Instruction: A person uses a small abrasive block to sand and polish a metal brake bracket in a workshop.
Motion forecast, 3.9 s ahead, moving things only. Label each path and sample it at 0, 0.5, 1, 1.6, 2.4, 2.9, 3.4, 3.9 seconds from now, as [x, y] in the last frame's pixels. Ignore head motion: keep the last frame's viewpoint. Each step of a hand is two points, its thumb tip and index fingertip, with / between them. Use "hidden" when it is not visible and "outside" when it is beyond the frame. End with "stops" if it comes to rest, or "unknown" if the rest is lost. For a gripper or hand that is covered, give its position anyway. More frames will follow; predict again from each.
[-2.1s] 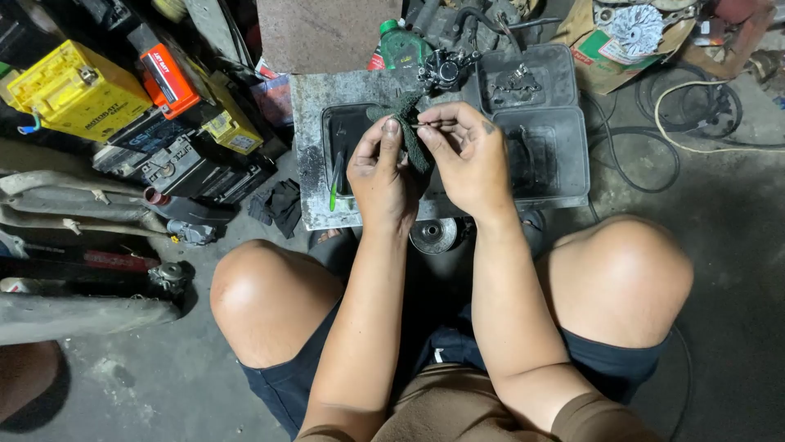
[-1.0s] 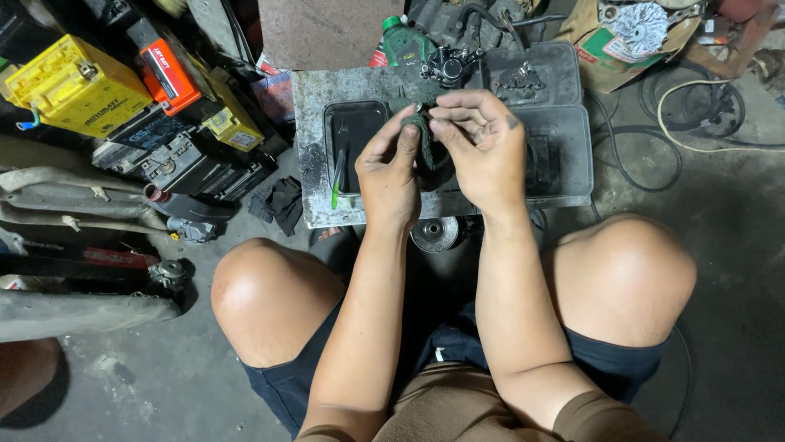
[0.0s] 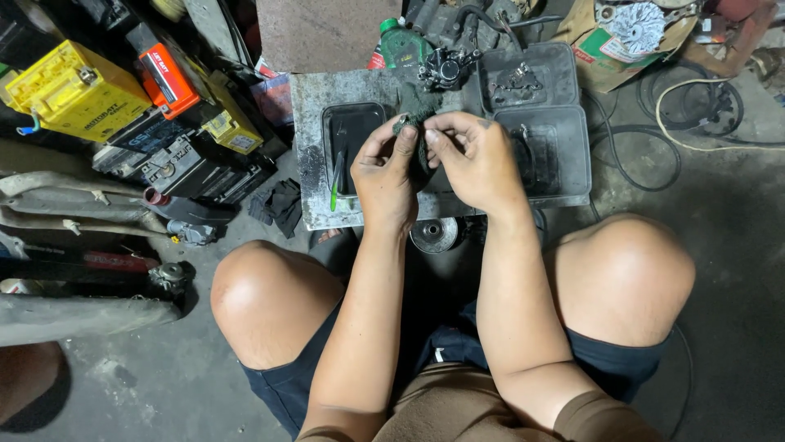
dark green scouring pad: [416, 117] [413, 104] [409, 106] [414, 110] [435, 144] [446, 140] [423, 120] [429, 117]
small metal pin: [415, 124] [411, 127] [413, 126] hidden hidden [485, 121] [433, 128] hidden
left hand: [408, 127]/[402, 118] [407, 125]/[403, 116] [411, 127]/[407, 118] [422, 131]/[415, 122] [444, 137]/[439, 131] [447, 141]/[438, 134] [408, 127]/[412, 114] [423, 130]/[416, 111]
right hand: [431, 134]/[423, 131] [425, 140]/[423, 131] [427, 136]/[423, 136] [429, 133]/[424, 139] [435, 128]/[439, 127] [504, 91]/[493, 96] [439, 135]/[438, 127] [446, 131]/[439, 130]

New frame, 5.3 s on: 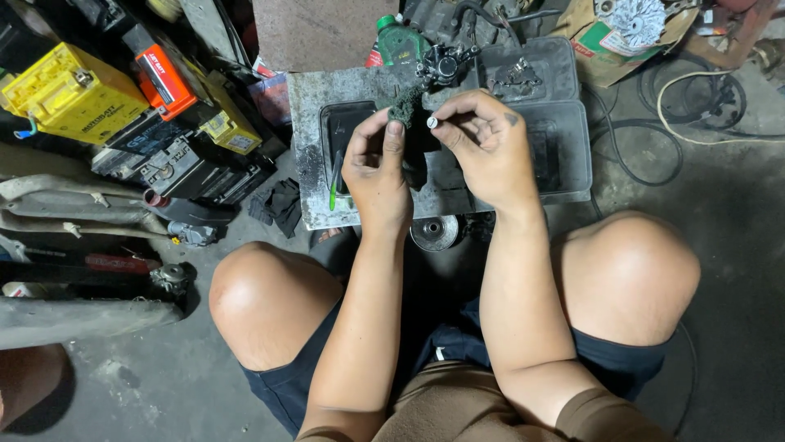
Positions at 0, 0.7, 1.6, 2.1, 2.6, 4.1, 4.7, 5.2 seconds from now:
dark green scouring pad: [406, 113] [415, 118] [427, 134] [409, 124] [411, 128] [452, 149] [457, 141] [436, 133]
small metal pin: [434, 123] [440, 115] [448, 111] [465, 133] [451, 125] [452, 127] [496, 110] [467, 117]
left hand: [399, 125]/[392, 113] [407, 133]/[403, 124] [419, 132]/[417, 117] [396, 130]/[392, 115] [397, 130]/[395, 115] [452, 145]/[451, 136] [448, 147]/[448, 137] [426, 132]/[422, 127]
right hand: [430, 121]/[436, 115] [447, 111]/[438, 119] [456, 108]/[450, 113] [462, 132]/[456, 138] [462, 113]/[457, 100] [451, 118]/[445, 120] [498, 98]/[499, 90] [448, 123]/[455, 116]

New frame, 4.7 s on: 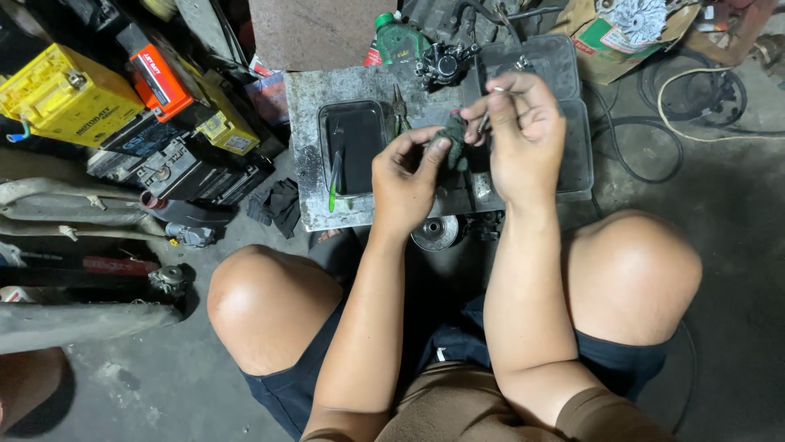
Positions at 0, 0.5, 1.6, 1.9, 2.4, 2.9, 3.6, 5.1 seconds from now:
dark green scouring pad: [451, 140] [434, 132] [446, 142] [438, 138] stops
small metal pin: [489, 108] [462, 115] [548, 111] [548, 132] [549, 141] [544, 139] [536, 134] [536, 134]
metal brake bracket: hidden hidden [526, 148] [526, 148] [526, 148] [526, 148] [526, 148] [523, 133]
left hand: [443, 146]/[443, 136] [421, 131]/[417, 126] [424, 142]/[414, 139] [425, 143]/[417, 140] [425, 147]/[426, 143] [427, 146]/[432, 146] [401, 145]/[405, 144] [420, 143]/[425, 142]
right hand: [492, 96]/[493, 88] [443, 122]/[449, 114] [546, 115]/[545, 117] [546, 140]/[548, 133] [546, 143]/[547, 135] [516, 108]/[511, 121] [418, 135]/[418, 132] [518, 143]/[533, 138]

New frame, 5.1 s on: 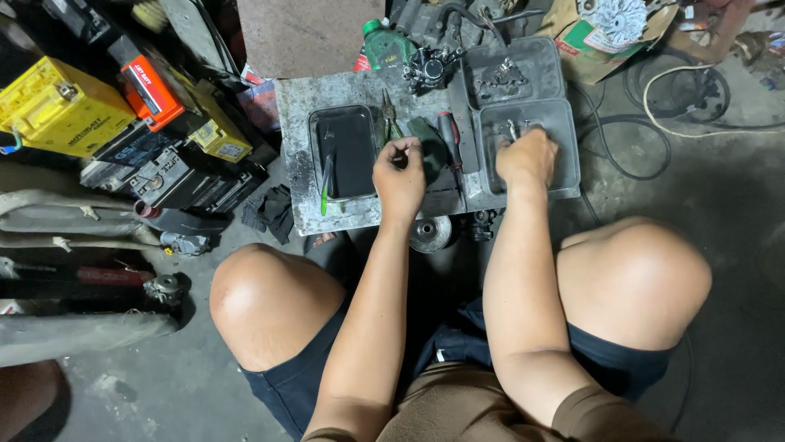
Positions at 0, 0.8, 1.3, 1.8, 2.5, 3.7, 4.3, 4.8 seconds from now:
metal brake bracket: [513, 133] [538, 120] [529, 77] [506, 104] [480, 100] [425, 128] [471, 108] [485, 97]
left hand: [412, 145]/[416, 144] [429, 150]/[429, 151] [435, 162]/[431, 160] [431, 162]/[414, 150] [436, 165]/[423, 152] [362, 126]/[381, 103] [359, 127]/[403, 111] [377, 131]/[429, 123]
right hand: [509, 142]/[524, 138] [539, 131]/[541, 124] [532, 102]/[532, 85] [515, 100]/[502, 88] [491, 101]/[485, 89] [425, 139]/[416, 118] [470, 118]/[462, 98] [477, 118]/[468, 94]

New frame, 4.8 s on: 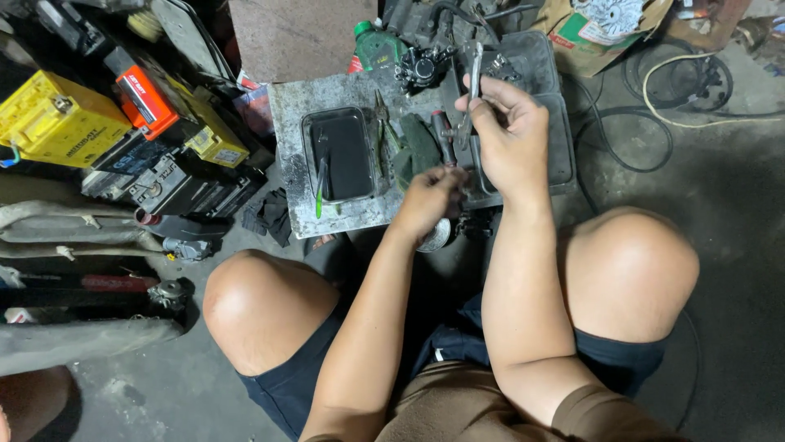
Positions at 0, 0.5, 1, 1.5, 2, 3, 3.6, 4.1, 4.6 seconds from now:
metal brake bracket: [473, 93] [452, 109] [401, 153] [396, 161] [386, 160] [361, 144] stops
dark rectangular abrasive block: [456, 104] [456, 104] [456, 104] [456, 104] [456, 104] [456, 104] [457, 106] [461, 104] [471, 111]
left hand: [370, 131]/[423, 121] [367, 125]/[417, 124] [350, 120]/[412, 130] [358, 128]/[410, 127] [339, 135]/[382, 111] [304, 147]/[352, 122] stops
right hand: [468, 114]/[458, 90] [433, 138]/[421, 118] [416, 166]/[396, 151] [413, 176]/[390, 165] [444, 120]/[430, 108] [432, 149]/[450, 134] [446, 154]/[447, 134] [460, 147]/[463, 130] [458, 148]/[470, 128]

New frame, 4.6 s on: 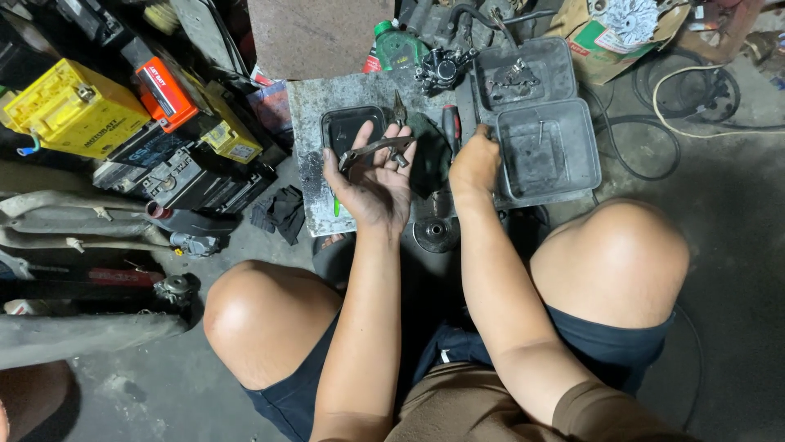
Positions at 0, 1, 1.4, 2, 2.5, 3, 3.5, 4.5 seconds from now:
metal brake bracket: [375, 147] [375, 154] [371, 133] [365, 117] [364, 113] [378, 115] [404, 125] [425, 116]
dark rectangular abrasive block: [483, 117] [436, 105] [443, 105] [449, 136] [459, 139] [461, 123] [467, 117] [488, 101]
left hand: [320, 150]/[369, 125] [316, 152]/[366, 118] [311, 144]/[371, 116] [308, 133]/[378, 121] [306, 127]/[373, 126] [323, 114]/[391, 118] [354, 112]/[412, 135] [456, 172]/[358, 86]
right hand: [467, 153]/[479, 134] [470, 136]/[472, 127] [475, 115]/[460, 125] [459, 124]/[467, 138] [467, 120]/[478, 132] [465, 108]/[478, 120] [455, 139]/[457, 138] [443, 137]/[439, 134]

